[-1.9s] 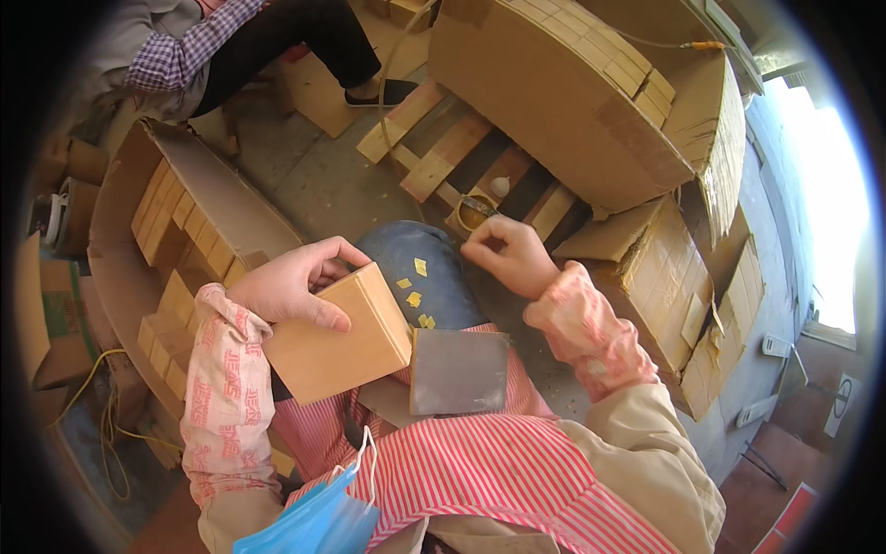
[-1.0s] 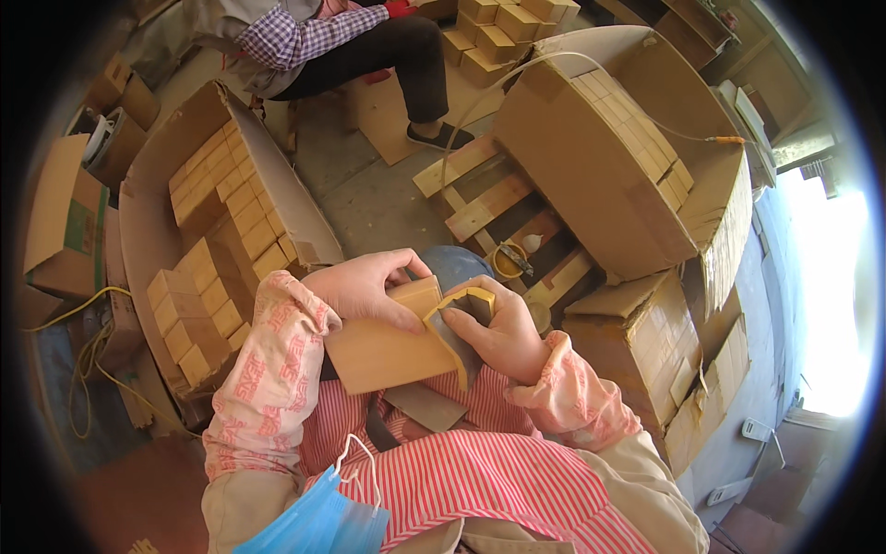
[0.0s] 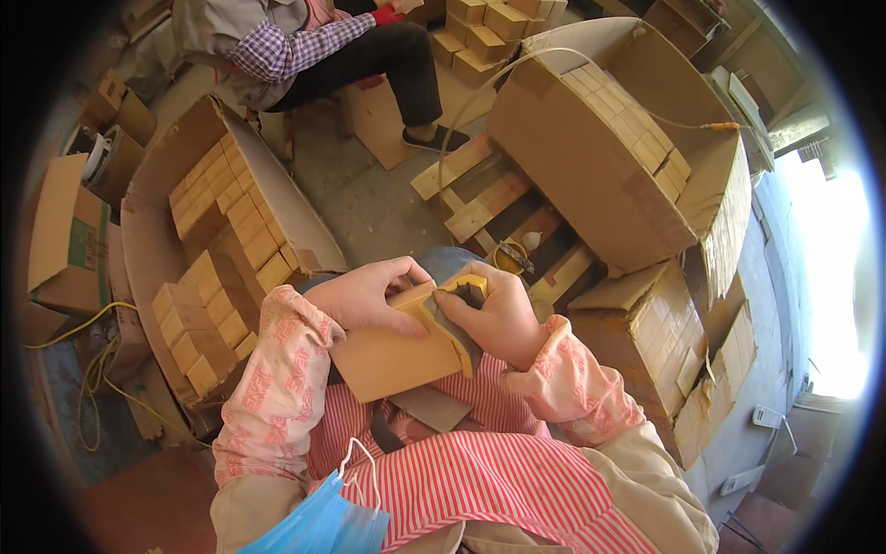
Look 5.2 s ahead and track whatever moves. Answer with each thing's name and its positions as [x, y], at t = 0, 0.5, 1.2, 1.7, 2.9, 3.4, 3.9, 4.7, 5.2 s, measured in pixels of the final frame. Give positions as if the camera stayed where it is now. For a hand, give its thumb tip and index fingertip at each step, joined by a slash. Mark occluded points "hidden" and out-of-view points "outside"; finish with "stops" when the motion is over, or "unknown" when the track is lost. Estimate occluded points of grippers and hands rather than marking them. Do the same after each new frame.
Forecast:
light wooden box: [396, 345] [399, 352] [396, 344] [357, 264] [361, 258] [336, 246] [351, 276] [422, 265] [383, 247]
gray sanding pad with yellow backing: [457, 323] [455, 298] [466, 290] [486, 369] stops
left hand: [418, 338]/[428, 289] [421, 340]/[423, 290] [414, 335]/[423, 278] [297, 225]/[335, 218] [303, 232]/[358, 217] [358, 306]/[234, 214] [378, 331]/[279, 253] [351, 357]/[372, 264] [369, 255]/[379, 243]
right hand: [440, 300]/[447, 293] [436, 293]/[443, 278] [450, 269]/[467, 254] [478, 365]/[470, 314] [418, 370]/[416, 315] [474, 262]/[408, 291] [470, 255]/[419, 295] [453, 216]/[423, 198] [458, 293]/[468, 283]

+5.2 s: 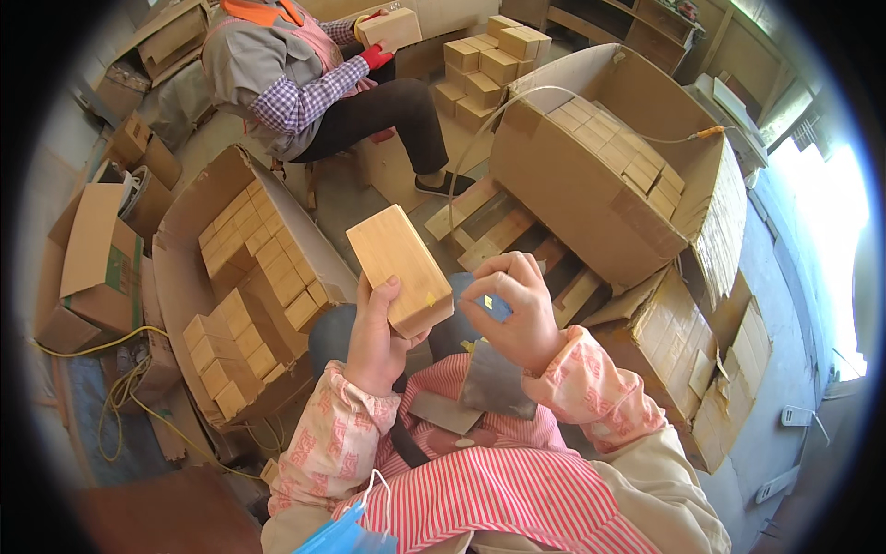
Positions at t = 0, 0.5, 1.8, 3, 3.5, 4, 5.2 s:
small metal putty scraper: [523, 283] [523, 283] [523, 283] [522, 270] [474, 281] [446, 281] [503, 348]
left hand: [389, 276]/[397, 270] [402, 278]/[394, 265] [379, 268]/[400, 278] [367, 274]/[398, 279] [377, 270]/[404, 277] stops
right hand: [465, 304]/[472, 294] [458, 311]/[450, 305] [519, 294]/[518, 291] [528, 261]/[530, 265] [489, 295]/[480, 273] [460, 293]/[442, 274] [494, 375]/[501, 342]

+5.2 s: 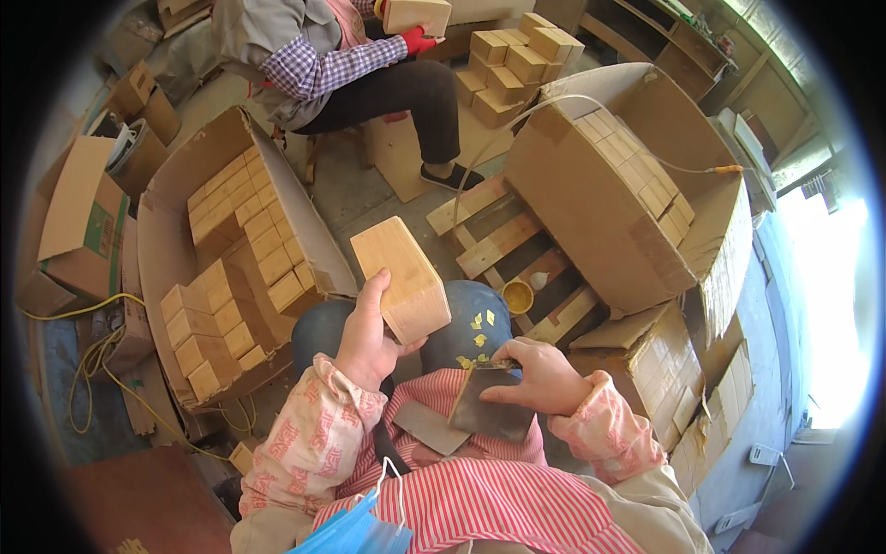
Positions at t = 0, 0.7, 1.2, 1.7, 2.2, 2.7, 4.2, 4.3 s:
light wooden box: [400, 280] [401, 273] [404, 274] [405, 269] [405, 284] [408, 289] [245, 362] [246, 361]
gray sanding pad with yellow backing: [493, 403] [468, 318] [487, 399] [484, 392] stops
small metal putty scraper: [498, 364] [455, 272] [481, 355] [506, 303] [486, 326] hidden [424, 263] [424, 265]
left hand: [380, 268]/[399, 276] [389, 274]/[400, 271] [391, 273]/[388, 269] [421, 339]/[350, 242] [405, 327]/[332, 252] [355, 366]/[325, 298] [240, 386]/[232, 348] [239, 386]/[232, 349]
right hand: [487, 393]/[497, 358] [436, 303]/[449, 268] [469, 387]/[476, 359] [460, 315]/[453, 264] [432, 359]/[456, 258] [468, 276]/[457, 292] [405, 279]/[398, 285] [405, 279]/[398, 286]

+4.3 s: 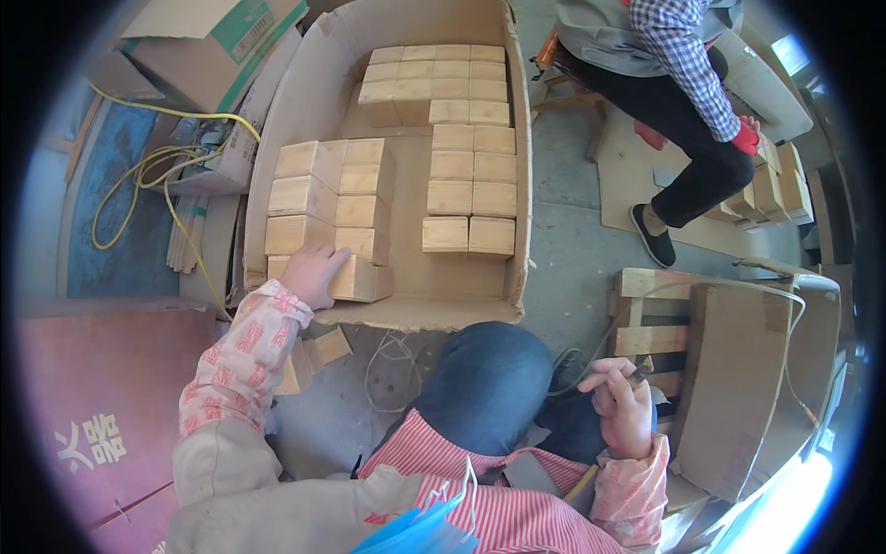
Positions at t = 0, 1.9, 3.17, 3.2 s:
small metal putty scraper: [638, 375] [649, 470] [634, 507] [635, 505]
light wooden box: [446, 234] [620, 417] [627, 416] [628, 416]
left hand: [327, 298]/[344, 254] [559, 420]/[677, 356] [636, 395]/[642, 359] [637, 395]/[643, 358]
right hand: [613, 372]/[599, 366] [596, 480]/[690, 413] [639, 482]/[656, 482] [639, 481]/[656, 481]

